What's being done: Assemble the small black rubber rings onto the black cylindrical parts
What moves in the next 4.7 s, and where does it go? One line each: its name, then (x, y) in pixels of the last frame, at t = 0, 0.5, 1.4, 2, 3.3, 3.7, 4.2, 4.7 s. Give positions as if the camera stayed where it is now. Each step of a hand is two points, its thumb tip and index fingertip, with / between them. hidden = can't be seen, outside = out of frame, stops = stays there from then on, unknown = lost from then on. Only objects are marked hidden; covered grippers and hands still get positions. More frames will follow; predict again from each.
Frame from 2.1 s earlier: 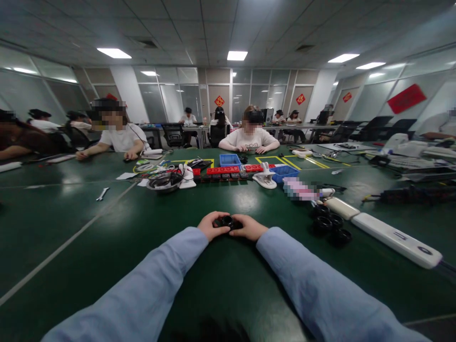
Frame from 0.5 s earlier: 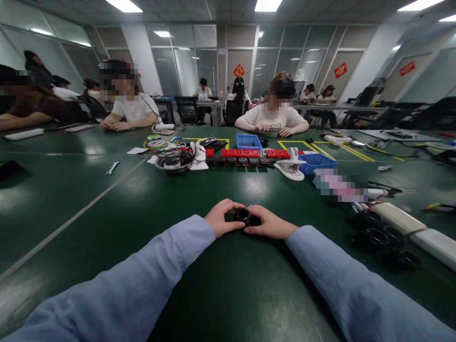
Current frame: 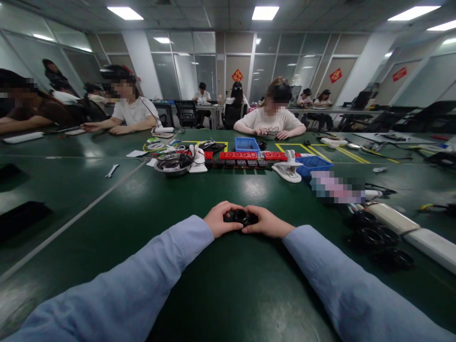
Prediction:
right hand: (243, 232)/(243, 220) (238, 229)/(236, 209) (244, 232)/(236, 215) (243, 232)/(240, 218) (251, 232)/(241, 219) (252, 232)/(243, 223) (241, 230)/(248, 222) (245, 233)/(239, 218)

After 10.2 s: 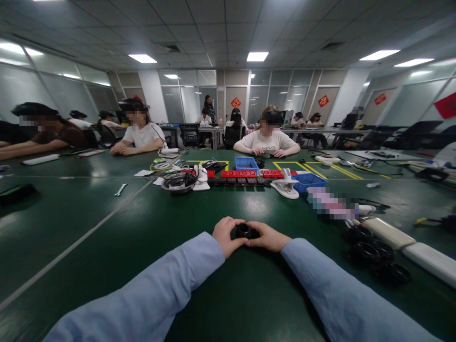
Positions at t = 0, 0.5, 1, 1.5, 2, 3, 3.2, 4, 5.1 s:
left hand: (246, 240)/(244, 222) (243, 240)/(244, 224) (242, 242)/(244, 225) (242, 242)/(244, 225) (242, 234)/(241, 220) (241, 239)/(244, 223) (241, 239)/(243, 223) (242, 238)/(243, 222) (243, 230)/(238, 219)
right hand: (246, 244)/(243, 234) (244, 247)/(239, 232) (247, 247)/(242, 237) (247, 247)/(243, 237) (239, 241)/(239, 226) (246, 244)/(243, 238) (246, 243)/(244, 237) (242, 243)/(239, 232) (240, 234)/(244, 228)

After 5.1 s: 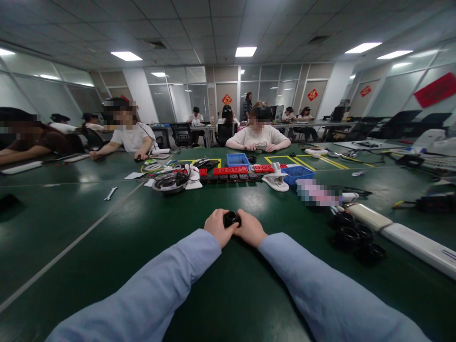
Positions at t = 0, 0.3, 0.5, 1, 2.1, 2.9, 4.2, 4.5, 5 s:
left hand: (234, 225)/(229, 215) (233, 229)/(233, 213) (234, 232)/(235, 217) (234, 232)/(236, 217) (220, 212)/(218, 216) (232, 225)/(234, 207) (238, 230)/(238, 217) stops
right hand: (232, 230)/(236, 223) (231, 234)/(230, 220) (236, 236)/(230, 226) (237, 236)/(233, 230) (242, 216)/(242, 220) (234, 235)/(228, 221) unknown

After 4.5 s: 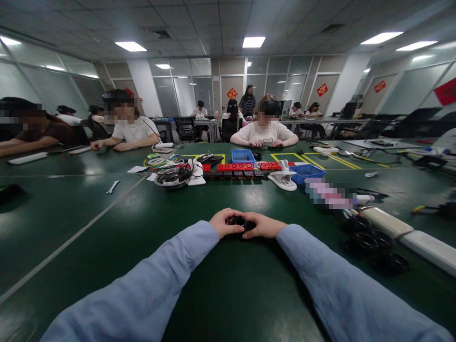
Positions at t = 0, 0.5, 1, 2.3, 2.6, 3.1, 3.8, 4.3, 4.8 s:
left hand: (243, 230)/(244, 216) (246, 228)/(242, 217) (242, 232)/(241, 219) (242, 226)/(239, 214) (242, 229)/(240, 216) (241, 230)/(240, 216) (241, 222)/(236, 212) (242, 228)/(238, 215) (241, 228)/(238, 215)

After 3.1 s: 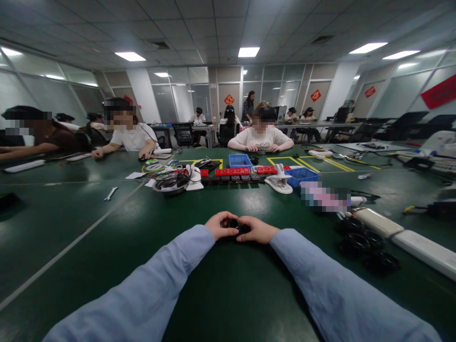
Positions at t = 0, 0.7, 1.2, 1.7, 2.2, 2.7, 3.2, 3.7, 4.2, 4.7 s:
left hand: (238, 233)/(237, 220) (238, 225)/(233, 216) (239, 231)/(236, 219) (238, 231)/(236, 219) (240, 224)/(233, 215) (239, 232)/(237, 219) (239, 232)/(238, 219) (242, 225)/(234, 215) (240, 232)/(238, 220) (240, 232)/(237, 219)
right hand: (238, 241)/(232, 229) (228, 234)/(235, 221) (236, 241)/(230, 226) (235, 240)/(229, 227) (231, 233)/(235, 222) (236, 241)/(228, 225) (237, 240)/(229, 227) (233, 234)/(237, 224) (238, 240)/(229, 225) (238, 240)/(230, 227)

